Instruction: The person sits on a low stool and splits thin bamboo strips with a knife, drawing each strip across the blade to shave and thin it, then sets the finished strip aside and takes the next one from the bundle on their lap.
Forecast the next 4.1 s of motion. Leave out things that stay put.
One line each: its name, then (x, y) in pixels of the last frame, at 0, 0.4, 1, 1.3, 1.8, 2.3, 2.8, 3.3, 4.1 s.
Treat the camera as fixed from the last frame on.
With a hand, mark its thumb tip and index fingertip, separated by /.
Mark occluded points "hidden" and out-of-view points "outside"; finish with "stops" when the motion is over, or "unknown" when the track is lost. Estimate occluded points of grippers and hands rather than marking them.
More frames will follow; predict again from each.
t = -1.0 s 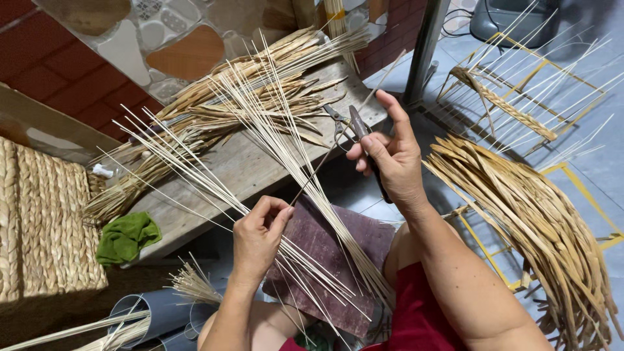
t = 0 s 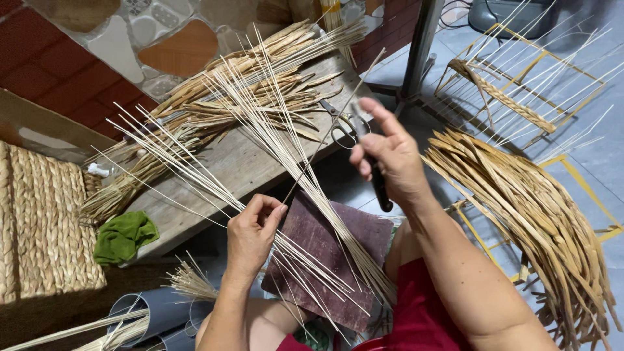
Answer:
black-handled knife: (371, 161) (364, 161) (356, 166) (357, 164) (420, 139) (418, 137) (375, 145) (360, 149) (376, 161)
thin pale bamboo strip: (312, 159) (323, 163) (315, 169) (313, 169) (280, 195) (177, 175) hidden hidden hidden
left hand: (283, 208)/(277, 208) (293, 210)/(288, 203) (291, 212)/(291, 206) (290, 212)/(292, 206) (273, 211)/(273, 206) (186, 176)/(191, 173) (176, 179)/(157, 171) (292, 185)/(291, 186) (295, 187)/(296, 198)
right hand: (368, 135)/(366, 102) (356, 141)/(349, 116) (351, 147)/(346, 121) (350, 145)/(343, 125) (428, 106)/(433, 86) (424, 110)/(423, 100) (372, 113)/(372, 105) (353, 127)/(347, 122) (368, 137)/(360, 132)

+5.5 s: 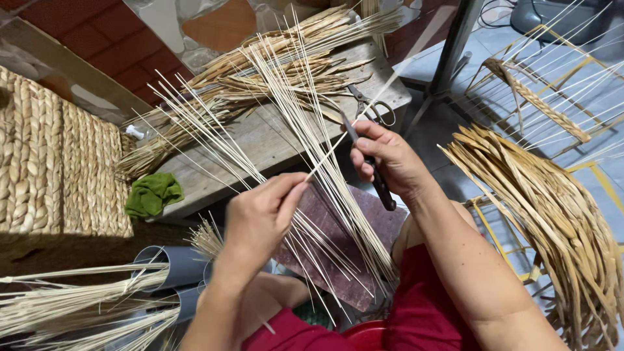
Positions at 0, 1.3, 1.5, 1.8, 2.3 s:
black-handled knife: (369, 160) (397, 165) (353, 204) (357, 186) (339, 177)
thin pale bamboo strip: (334, 147) (174, 254) (260, 231) (321, 179) (305, 173)
left hand: (303, 186)/(305, 176) (163, 276)/(172, 263) (243, 248)/(254, 242) (291, 211)/(298, 208) (288, 189)/(292, 187)
right hand: (362, 142)/(351, 128) (389, 139)/(376, 117) (342, 188)/(322, 166) (343, 172)/(328, 159) (329, 163)/(318, 154)

